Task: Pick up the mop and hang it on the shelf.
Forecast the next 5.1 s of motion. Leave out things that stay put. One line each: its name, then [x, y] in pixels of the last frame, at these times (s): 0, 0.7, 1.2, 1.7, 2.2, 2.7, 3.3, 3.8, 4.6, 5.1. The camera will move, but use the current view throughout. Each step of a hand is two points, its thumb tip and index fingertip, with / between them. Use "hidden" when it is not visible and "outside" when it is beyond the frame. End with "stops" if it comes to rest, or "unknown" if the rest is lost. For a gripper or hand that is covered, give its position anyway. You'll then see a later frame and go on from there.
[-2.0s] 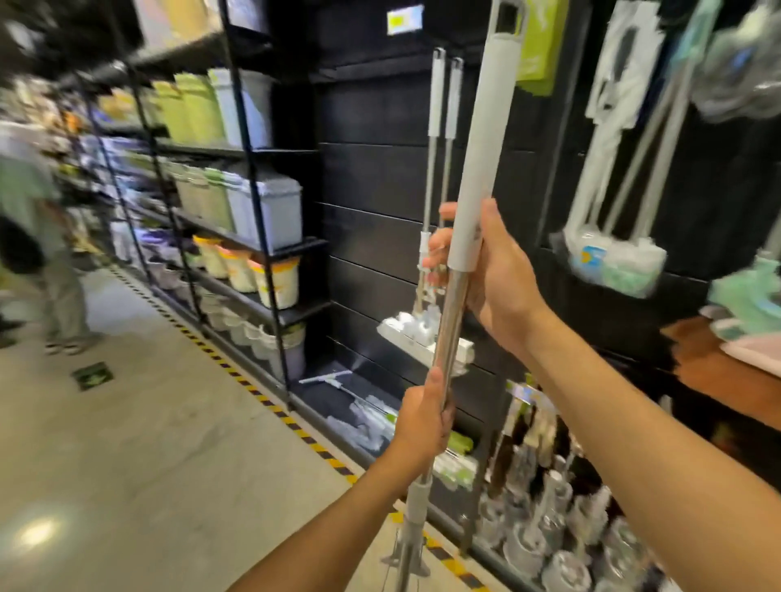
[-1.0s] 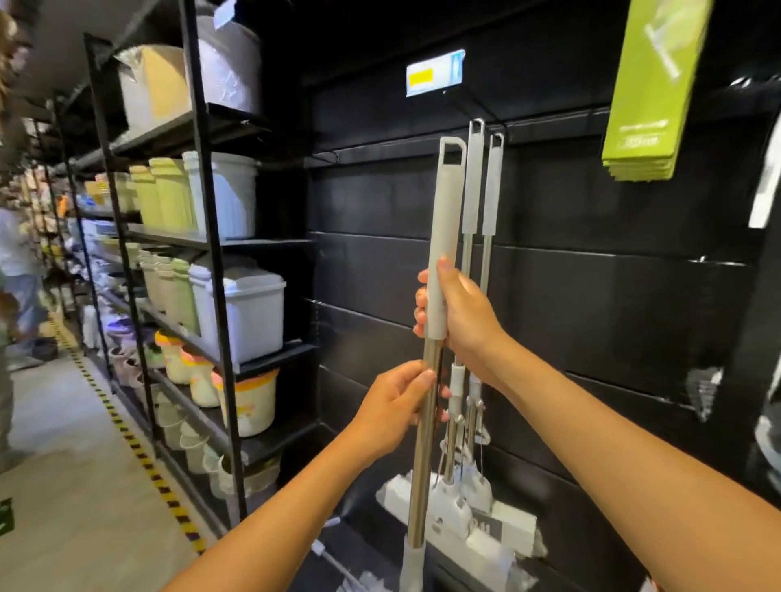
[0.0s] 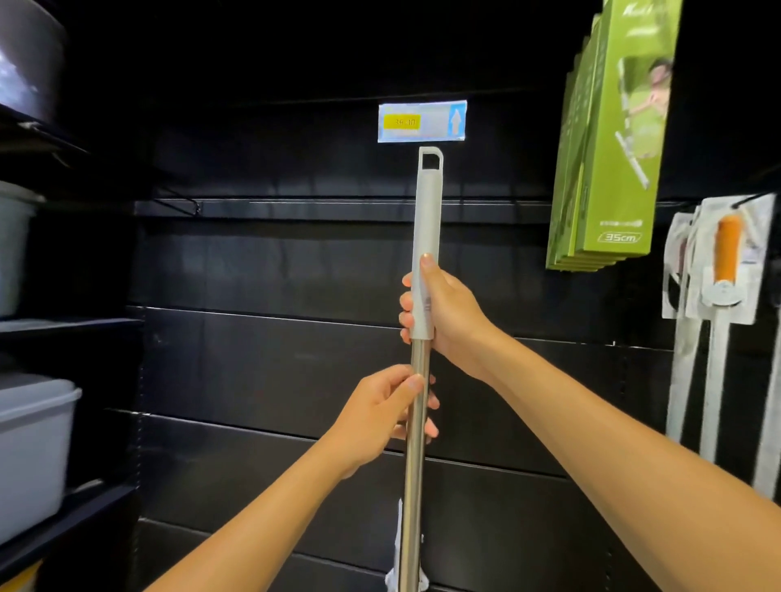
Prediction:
white sponge mop with steel handle: [412, 513] [398, 484] [400, 465] [405, 466] [418, 471] [453, 516] hidden hidden hidden hidden
left hand: [416, 373]/[431, 381] [412, 354]/[426, 364] [413, 351]/[426, 359] [417, 362]/[426, 367] [435, 476]/[410, 428] outside unknown
right hand: [419, 255]/[399, 282] [417, 258]/[402, 282] [418, 264]/[405, 285] [423, 298]/[421, 303] [526, 509]/[518, 493] outside unknown

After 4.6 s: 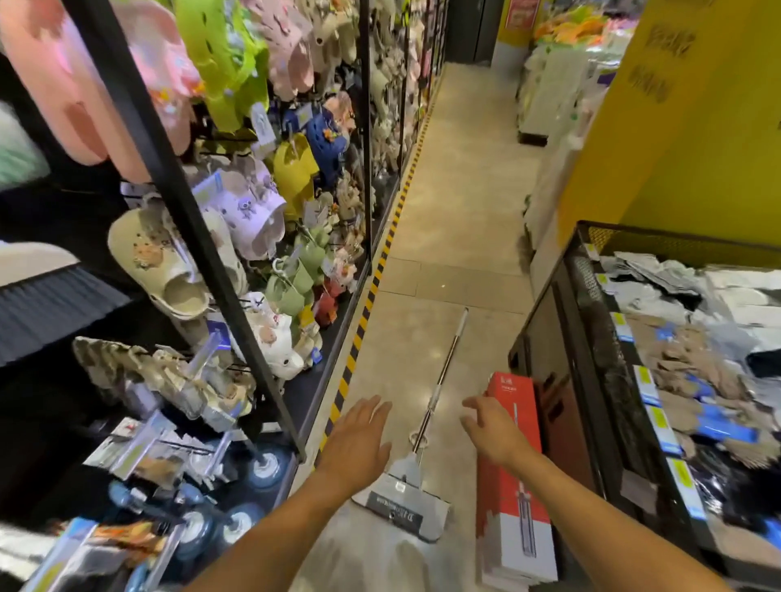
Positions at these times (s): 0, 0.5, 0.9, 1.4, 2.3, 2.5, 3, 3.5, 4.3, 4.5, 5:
white sponge mop with steel handle: [436, 393] [436, 393] [436, 393] [436, 393] [427, 377] [424, 376] [426, 377] [428, 374] [433, 349] [428, 360] [434, 389]
left hand: [390, 436]/[388, 396] [398, 369]/[398, 347] [404, 387]/[403, 372] [409, 402]/[411, 388] [405, 358]/[412, 373] [409, 356]/[427, 373] [411, 357]/[433, 377] [401, 319]/[421, 329] [445, 329]/[449, 327] [445, 340]/[447, 340] [442, 365]/[447, 362]
right hand: [463, 416]/[465, 405] [451, 359]/[454, 355] [440, 386]/[443, 384] [431, 402]/[437, 405] [428, 393]/[425, 394] [429, 394]/[423, 393] [450, 347]/[432, 350] [453, 336]/[430, 341] [456, 283]/[453, 284] [450, 299]/[447, 301] [448, 337]/[444, 338]

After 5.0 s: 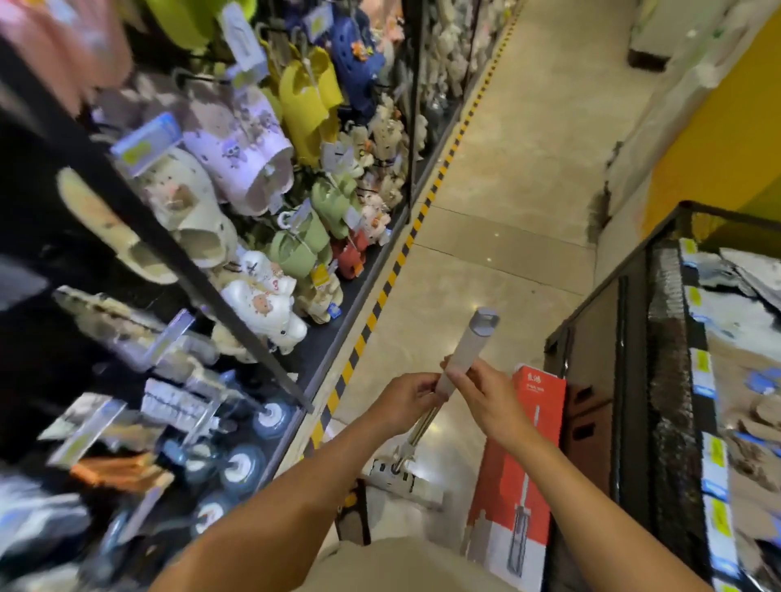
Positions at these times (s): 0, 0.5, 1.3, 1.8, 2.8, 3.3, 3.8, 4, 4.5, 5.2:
white sponge mop with steel handle: [423, 424] [339, 579] hidden hidden hidden hidden hidden hidden hidden hidden
left hand: [438, 397]/[448, 392] [339, 521]/[338, 487] outside unknown
right hand: [448, 374]/[443, 371] [304, 525]/[319, 522] unknown

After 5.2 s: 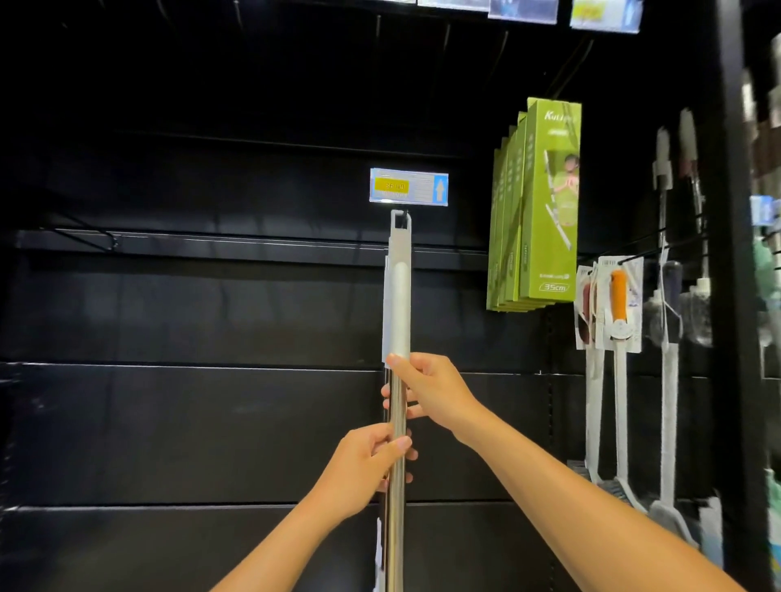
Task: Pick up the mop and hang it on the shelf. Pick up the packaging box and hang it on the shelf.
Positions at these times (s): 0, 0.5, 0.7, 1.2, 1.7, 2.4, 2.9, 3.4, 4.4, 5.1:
white sponge mop with steel handle: [395, 537] [394, 530] [390, 527] [380, 555] [391, 536] stops
left hand: [404, 437]/[414, 434] [401, 433]/[410, 438] [399, 434]/[407, 440] [380, 482]/[386, 450] outside unknown
right hand: [389, 356]/[386, 368] [388, 360]/[387, 376] [386, 363]/[385, 381] [395, 413]/[391, 419] outside unknown

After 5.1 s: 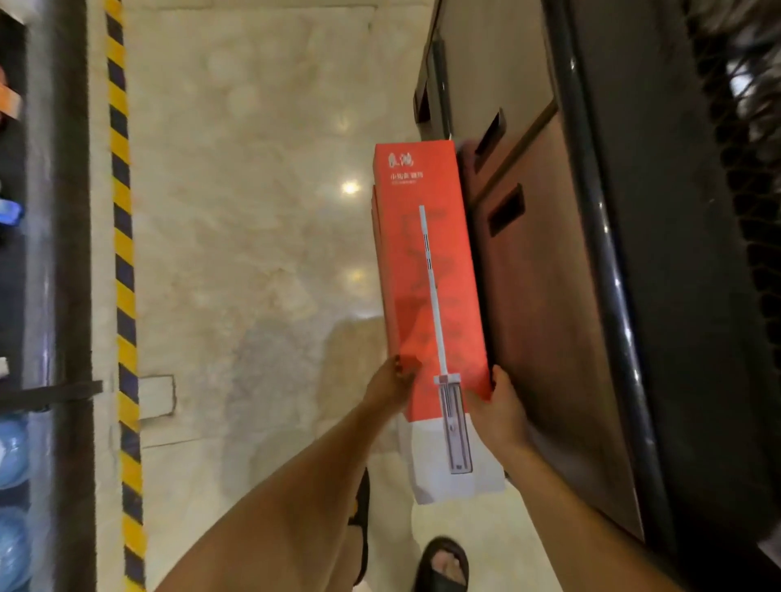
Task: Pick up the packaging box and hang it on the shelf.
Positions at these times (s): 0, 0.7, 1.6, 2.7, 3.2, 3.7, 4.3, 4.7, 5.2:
red and white mop packaging box: [436, 311] [419, 319] [330, 374] hidden hidden hidden hidden hidden hidden
left hand: [420, 362]/[414, 363] [391, 365]/[402, 364] [235, 385]/[296, 375] unknown
right hand: [451, 384]/[479, 369] [439, 352]/[457, 360] [419, 581]/[430, 517] unknown

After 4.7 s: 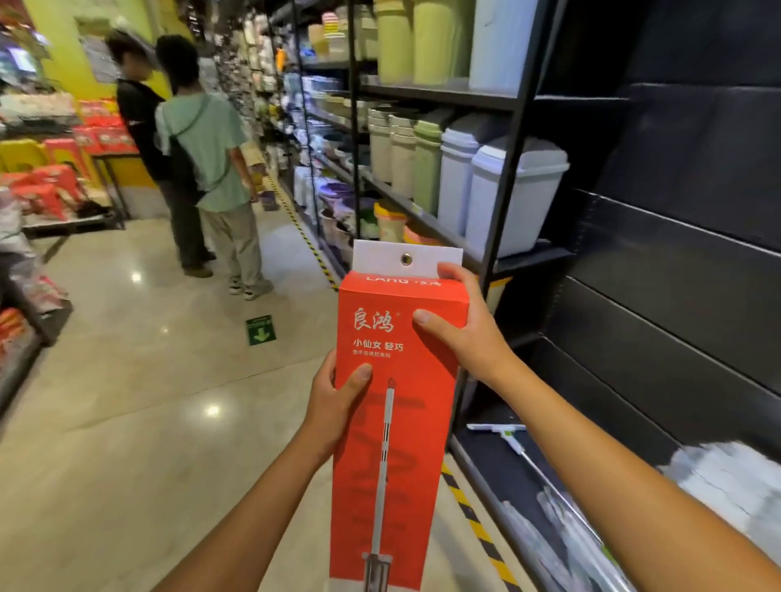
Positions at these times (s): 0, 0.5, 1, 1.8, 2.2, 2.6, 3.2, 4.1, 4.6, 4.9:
red and white mop packaging box: [390, 439] [494, 329] [539, 227] [605, 75] [623, 66] [642, 73] [690, 74] [671, 103] stops
left hand: [375, 362]/[369, 342] [494, 267]/[493, 262] [543, 156]/[548, 156] outside outside outside/[670, 5] [703, 11]/[713, 20] [666, 74]/[661, 52] [609, 256]/[624, 234] [599, 380]/[630, 365]
right hand: [418, 312]/[443, 266] [539, 229]/[569, 202] [587, 106]/[628, 72] outside outside outside outside [718, 58]/outside [640, 270]/[699, 266] [631, 408]/[692, 428]

